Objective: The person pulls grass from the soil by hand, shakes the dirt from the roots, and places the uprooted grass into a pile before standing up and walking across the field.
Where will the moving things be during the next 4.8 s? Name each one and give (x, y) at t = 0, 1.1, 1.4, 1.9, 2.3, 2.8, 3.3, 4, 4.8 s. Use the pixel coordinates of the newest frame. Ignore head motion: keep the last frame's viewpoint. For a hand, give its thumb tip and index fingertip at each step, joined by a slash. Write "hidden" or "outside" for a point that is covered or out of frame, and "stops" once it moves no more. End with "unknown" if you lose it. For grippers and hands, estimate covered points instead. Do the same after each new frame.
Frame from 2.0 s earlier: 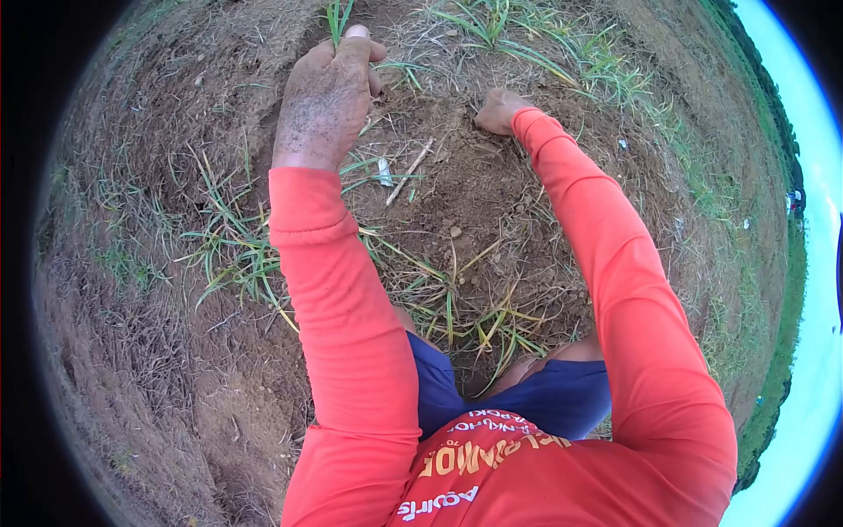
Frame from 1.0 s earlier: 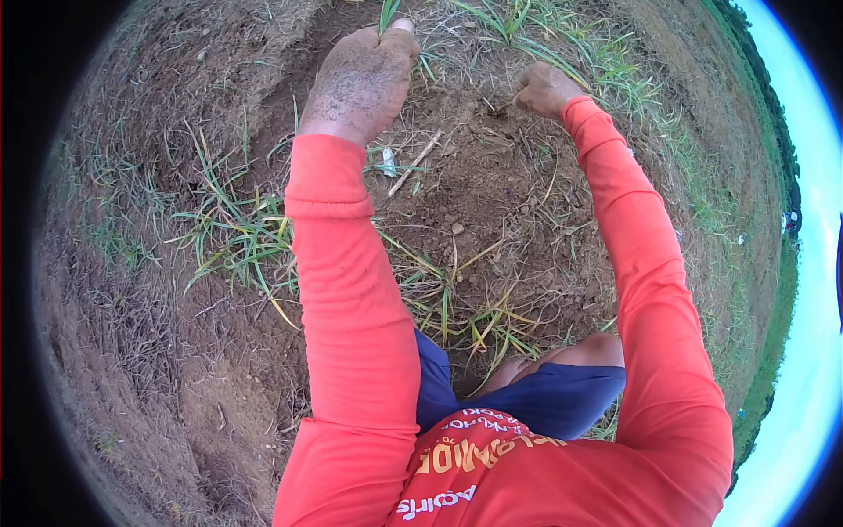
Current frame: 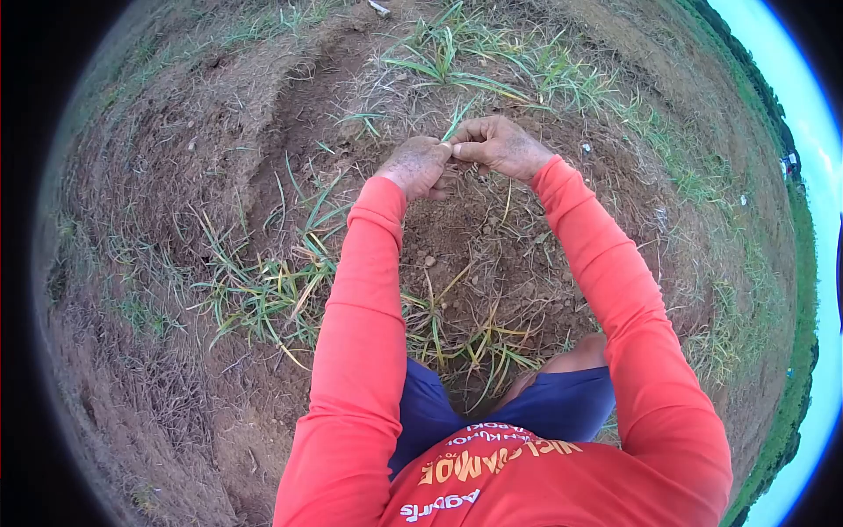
bunch of green grass: (450, 130) (285, 107) (263, 124) (278, 110) (291, 107) (292, 112) (307, 106) (341, 105) (356, 100)
grass clump with soil-covered roots: (441, 59) (444, 49) (447, 48) (438, 41) (440, 47) (447, 53) (473, 54) (500, 52) (530, 70)
left hand: (448, 150)/(447, 160) (285, 127)/(296, 145) (266, 145)/(279, 163) (285, 136)/(286, 151) (293, 140)/(295, 151) (299, 153)/(298, 151) (305, 144)/(305, 155) (338, 135)/(334, 158) (365, 125)/(373, 125)
right hand: (456, 149)/(453, 148) (444, 82)/(450, 82) (446, 77)/(454, 79) (443, 83)/(445, 83) (447, 82)/(450, 85) (452, 95)/(453, 94) (471, 95)/(473, 92) (519, 62)/(524, 57) (540, 112)/(549, 107)

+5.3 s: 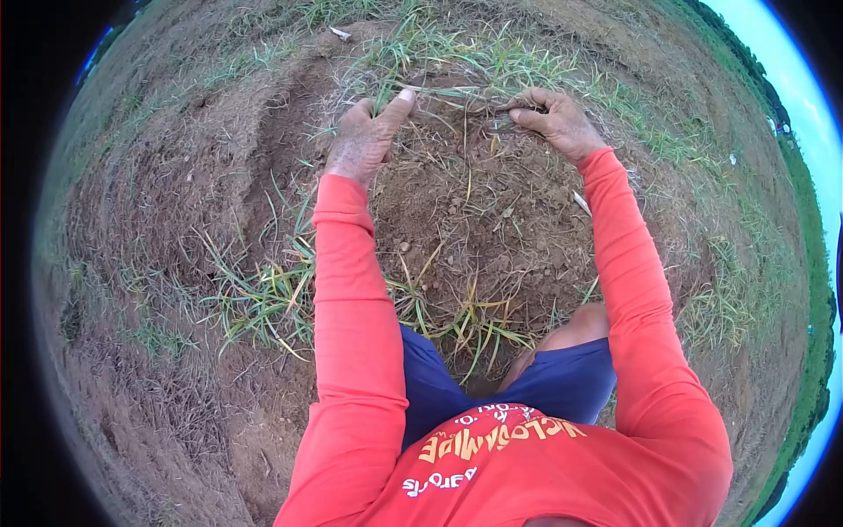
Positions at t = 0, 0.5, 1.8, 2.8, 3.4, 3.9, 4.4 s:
bunch of green grass: (383, 95) (457, 123) (401, 76) (359, 76) (363, 85) (366, 93) (384, 107)
left hand: (412, 99)/(393, 127) (470, 152)/(471, 156) (430, 97)/(418, 111) (390, 100)/(382, 117) (329, 108)/(324, 126) (377, 108)/(365, 115) (370, 130)/(361, 135)
right hand: (513, 117)/(509, 112) (530, 125)/(527, 118) (549, 175)/(544, 163) (569, 149)/(570, 151) (432, 292)/(422, 286) (416, 304)/(408, 294) (418, 301)/(420, 294)

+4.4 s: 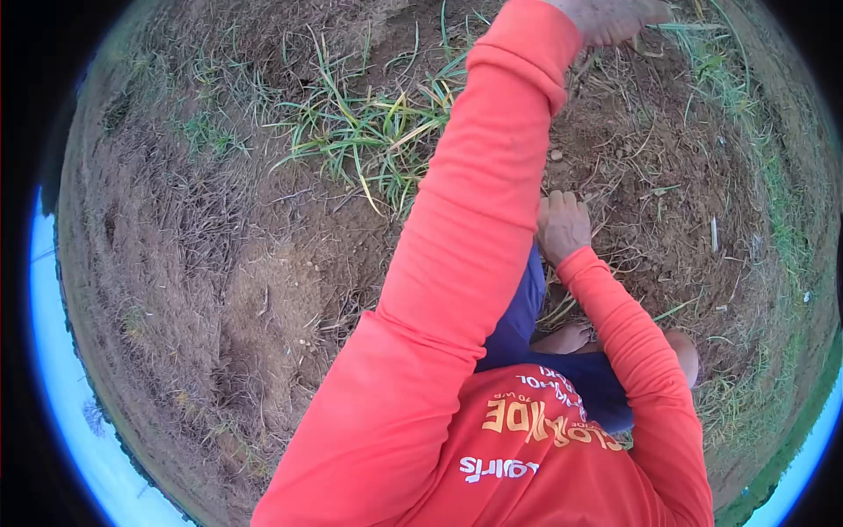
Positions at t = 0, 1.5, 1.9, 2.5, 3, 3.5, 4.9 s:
bunch of green grass: (678, 26) (461, 93) (469, 73) (524, 30) (712, 140) (709, 184) (706, 173)
long yellow-green grass tuft: hidden (674, 196) (678, 195) (697, 184) hidden hidden hidden
left hand: (658, 32)/(626, 26) (460, 126)/(439, 121) (465, 113)/(437, 116) (510, 58)/(494, 47) (693, 177)/(685, 160) (475, 140)/(452, 140) (561, 76)/(556, 79)
right hand: (541, 217)/(546, 212) (689, 205)/(685, 204) (694, 208)/(690, 208) (703, 193)/(698, 192) (702, 152)/(690, 144) (708, 178)/(700, 170) (696, 177)/(690, 168)

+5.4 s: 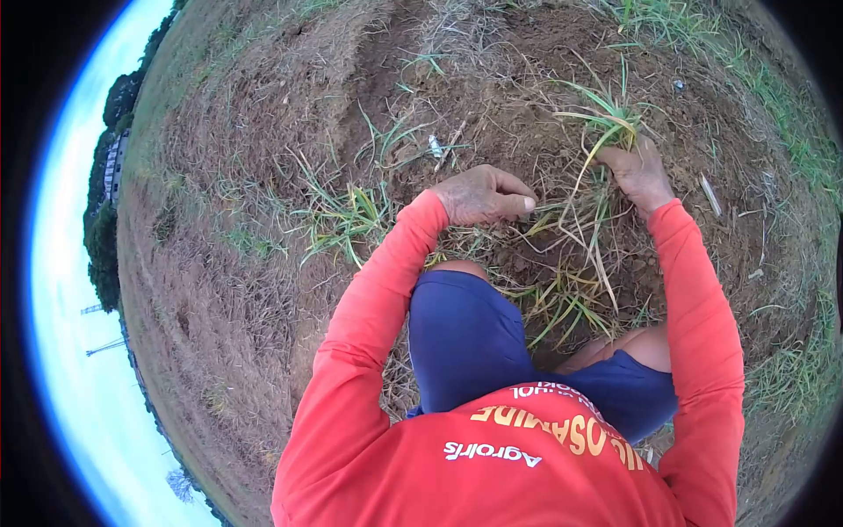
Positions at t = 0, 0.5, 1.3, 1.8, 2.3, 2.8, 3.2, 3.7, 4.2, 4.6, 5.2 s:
bunch of green grass: (611, 134) (634, 145) stops
small green grass tuft: (385, 138) (385, 138) (393, 137) (384, 139) (385, 126) (392, 124) (365, 128) (374, 152) (369, 149) (316, 140) (313, 142)
left hand: (521, 198)/(519, 190) (429, 158)/(416, 156) (375, 144)/(377, 154) (374, 149)/(373, 153) (406, 133)/(392, 130) (406, 134)/(398, 141) (363, 133)/(366, 140) (384, 166)/(376, 170) (385, 161)/(373, 170) (344, 140)/(340, 150) (340, 151)/(336, 158)
right hand: (602, 150)/(603, 145) (638, 160)/(644, 141) (637, 160)/(640, 139) (634, 159)/(641, 140) (634, 158)/(640, 138) (631, 157)/(638, 138) (633, 158)/(640, 138) (633, 158)/(639, 138) (635, 157)/(642, 140) (633, 157)/(641, 138) (634, 165)/(642, 144)

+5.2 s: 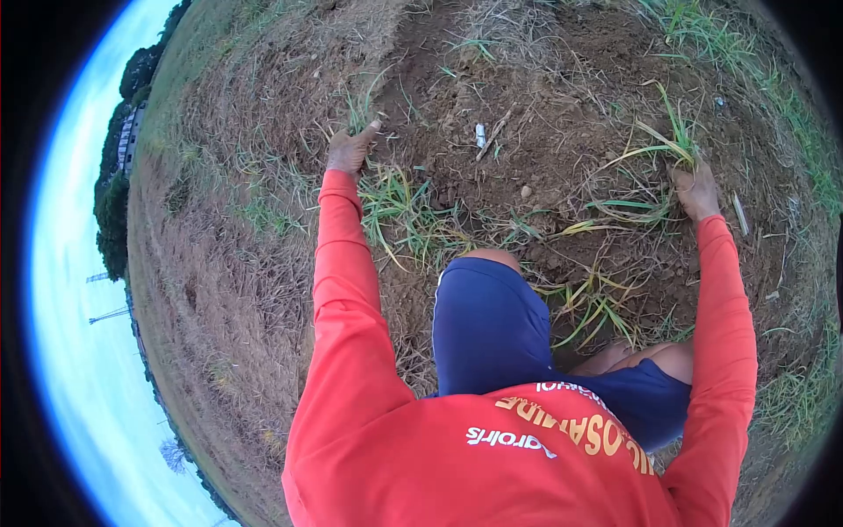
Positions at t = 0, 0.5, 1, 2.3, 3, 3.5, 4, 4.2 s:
small green grass tuft: (360, 113) (415, 113) (412, 115) (427, 169) (506, 204) (513, 201) (523, 209) (527, 209)
left hand: (377, 129)/(371, 136) (426, 127)/(409, 132) (433, 125)/(413, 137) (449, 173)/(436, 191) (519, 238)/(500, 245) (531, 230)/(518, 237) (535, 238)/(519, 246) (545, 235)/(527, 239)

